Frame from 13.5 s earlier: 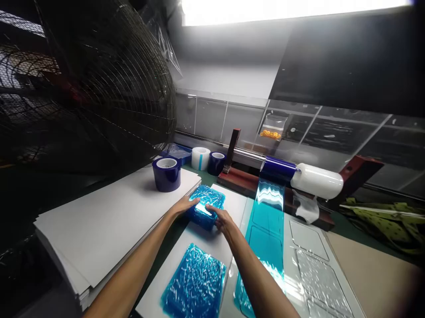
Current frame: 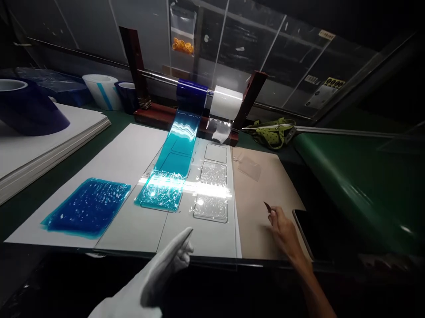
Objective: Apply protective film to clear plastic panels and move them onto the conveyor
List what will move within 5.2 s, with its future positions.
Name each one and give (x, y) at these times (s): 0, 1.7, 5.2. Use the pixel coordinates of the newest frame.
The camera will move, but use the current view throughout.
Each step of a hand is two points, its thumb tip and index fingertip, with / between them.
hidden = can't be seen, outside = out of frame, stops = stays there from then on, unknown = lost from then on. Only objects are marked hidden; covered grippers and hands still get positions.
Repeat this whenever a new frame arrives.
clear plastic panel: hidden outside (210, 199)
cream-handled utility knife: (272, 215) outside (230, 171)
right hand: (269, 214)/(263, 216) outside (221, 180)/(220, 185)

